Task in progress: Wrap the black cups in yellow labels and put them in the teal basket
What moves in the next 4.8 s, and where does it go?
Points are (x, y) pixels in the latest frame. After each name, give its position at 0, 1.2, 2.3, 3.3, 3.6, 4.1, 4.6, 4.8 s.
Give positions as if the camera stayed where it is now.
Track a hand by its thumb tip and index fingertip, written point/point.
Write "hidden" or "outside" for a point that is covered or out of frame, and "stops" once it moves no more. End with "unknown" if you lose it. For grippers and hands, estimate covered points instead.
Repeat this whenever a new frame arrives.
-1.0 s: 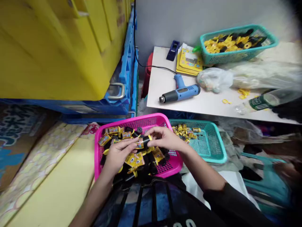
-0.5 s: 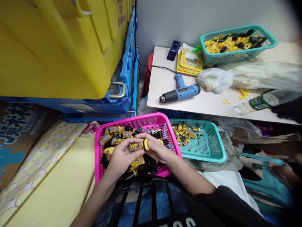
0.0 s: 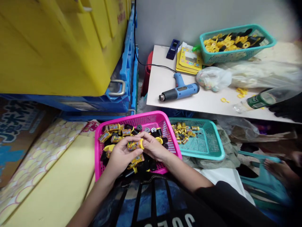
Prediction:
yellow printed label sleeve: hidden (137, 149) (128, 136) (131, 137) (134, 135) (137, 134) (138, 143) (137, 144)
black cup with yellow lid: hidden hidden hidden (149, 127) (145, 130) (142, 133) (142, 142) (140, 144)
left hand: (142, 149)/(140, 141) (135, 148)/(130, 136) (127, 136)/(124, 133) (129, 136)/(128, 133) (131, 134)/(132, 132) (139, 137)/(136, 132) (146, 145)/(144, 137) (146, 145)/(144, 139)
right hand: (143, 142)/(135, 139) (146, 140)/(139, 134) (153, 128)/(150, 126) (148, 125)/(146, 119) (149, 131)/(147, 124) (144, 138)/(144, 129) (148, 136)/(138, 136) (147, 138)/(139, 137)

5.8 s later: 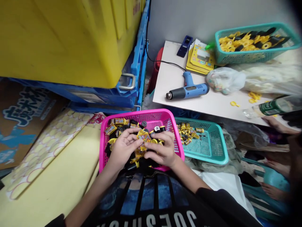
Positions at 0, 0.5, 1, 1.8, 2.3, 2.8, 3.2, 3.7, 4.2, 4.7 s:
yellow printed label sleeve: (144, 138) (144, 136) (143, 132) (133, 130) (139, 132) (148, 134) (155, 134) (168, 134) (169, 138) (129, 128)
black cup with yellow lid: hidden hidden hidden hidden hidden (165, 130) (169, 132) (171, 134) (171, 139) (131, 127)
left hand: (143, 140)/(139, 131) (142, 136)/(138, 124) (144, 137)/(140, 129) (131, 127)/(130, 125) (136, 130)/(136, 128) (145, 132)/(144, 131) (152, 131)/(151, 129) (172, 138)/(166, 130) (175, 143)/(170, 136) (137, 128)/(133, 124)
right hand: (146, 154)/(145, 145) (148, 138)/(150, 130) (145, 133)/(148, 127) (159, 126)/(158, 125) (153, 130)/(153, 127) (169, 129)/(166, 124) (174, 134)/(170, 128) (182, 138)/(176, 130) (185, 139)/(167, 133) (148, 143)/(151, 142)

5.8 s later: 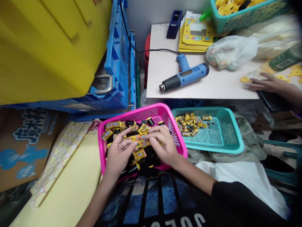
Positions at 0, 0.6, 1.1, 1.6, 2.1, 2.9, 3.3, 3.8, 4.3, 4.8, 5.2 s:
yellow printed label sleeve: (141, 141) (135, 134) (135, 133) (139, 136) (140, 133) (139, 140) (140, 145) (137, 135) hidden hidden hidden
black cup with yellow lid: hidden hidden hidden (149, 131) (146, 131) (141, 140) (144, 145) (140, 134) hidden hidden hidden
yellow printed label sleeve: hidden hidden hidden hidden hidden hidden hidden hidden (139, 150) (144, 138) (137, 147)
left hand: (139, 141)/(131, 128) (135, 133)/(131, 132) (132, 134)/(132, 132) (135, 136)/(135, 133) (141, 136)/(139, 130) (145, 146)/(142, 133) (143, 151)/(143, 141) (139, 140)/(136, 129) (126, 134)/(127, 128) (140, 141)/(136, 129) (134, 137)/(132, 123)
right hand: (148, 139)/(143, 138) (155, 121)/(152, 122) (160, 129)/(156, 127) (151, 129)/(150, 127) (148, 137)/(148, 126) (150, 143)/(144, 130) (150, 156)/(151, 141) (157, 136)/(150, 123) (139, 146)/(140, 144) (150, 137)/(146, 126) (139, 148)/(138, 137)

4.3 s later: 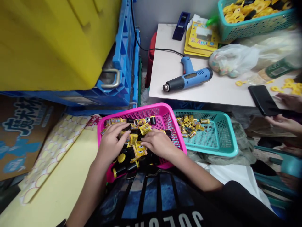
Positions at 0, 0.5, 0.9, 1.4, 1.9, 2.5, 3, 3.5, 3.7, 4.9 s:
yellow printed label sleeve: (140, 149) (148, 137) (140, 146) (141, 132) (136, 131) (139, 133) (141, 133) (146, 137) (147, 138) hidden
black cup with yellow lid: hidden hidden hidden hidden (154, 122) (151, 128) (146, 131) (149, 136) (151, 138) hidden
left hand: (129, 132)/(129, 126) (144, 140)/(140, 127) (138, 135)/(136, 121) (141, 135)/(137, 128) (133, 130)/(133, 129) (136, 132)/(136, 129) (147, 135)/(144, 128) (153, 140)/(150, 132) (157, 142)/(153, 133) (134, 143)/(137, 143)
right hand: (140, 144)/(141, 143) (156, 136)/(151, 125) (142, 146)/(141, 136) (146, 125)/(145, 121) (152, 123)/(152, 117) (154, 127)/(154, 124) (149, 136)/(149, 127) (159, 132)/(147, 131) (161, 134)/(146, 130) (161, 133)/(154, 127)

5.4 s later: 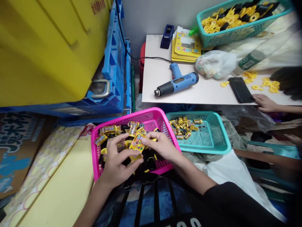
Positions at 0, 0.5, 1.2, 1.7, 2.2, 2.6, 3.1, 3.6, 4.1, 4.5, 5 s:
yellow printed label sleeve: (138, 144) (139, 151) (136, 139) (141, 138) (140, 142) (138, 142) hidden hidden hidden hidden hidden
black cup with yellow lid: (153, 141) (153, 136) (152, 131) (148, 135) (144, 141) (142, 141) hidden hidden hidden hidden hidden
yellow printed label sleeve: hidden hidden hidden hidden hidden hidden (135, 155) (134, 145) (134, 146) (130, 138) (128, 139)
left hand: (137, 155)/(137, 154) (136, 149)/(135, 128) (134, 139)/(133, 136) (140, 138)/(140, 134) (147, 144)/(145, 137) (147, 145)/(144, 137) (121, 141)/(119, 133) (133, 148)/(130, 137) (135, 146)/(131, 133) (129, 137)/(125, 137) (125, 139)/(124, 139)
right hand: (139, 141)/(144, 146) (142, 142)/(141, 146) (155, 133)/(153, 124) (148, 140)/(149, 131) (152, 132)/(140, 134) (147, 136)/(139, 134) (134, 150)/(136, 150) (138, 157)/(138, 146) (135, 150)/(135, 137) (144, 132)/(144, 132) (151, 140)/(147, 135)

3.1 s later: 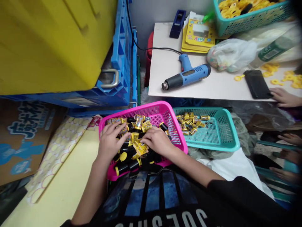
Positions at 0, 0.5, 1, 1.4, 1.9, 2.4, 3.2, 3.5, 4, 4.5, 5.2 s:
yellow printed label sleeve: (141, 147) (141, 137) (141, 137) (137, 130) (135, 130) (138, 125) (132, 123) (130, 122) (127, 119) (133, 123) (140, 128)
black cup with yellow lid: hidden hidden hidden hidden (159, 135) (139, 140) (137, 143) (137, 142) (137, 139) (142, 135) (161, 116)
left hand: (128, 132)/(126, 125) (141, 139)/(137, 129) (143, 137)/(139, 124) (137, 128)/(132, 128) (133, 131)/(131, 130) (132, 119)/(136, 125) unknown
right hand: (140, 142)/(142, 143) (146, 147)/(145, 137) (142, 141)/(142, 129) (152, 124)/(151, 125) (158, 132)/(154, 128) (140, 148)/(140, 135) (140, 151)/(134, 135) (141, 151)/(137, 138) (134, 157)/(139, 126) (138, 140)/(145, 119) (164, 120)/(159, 111)

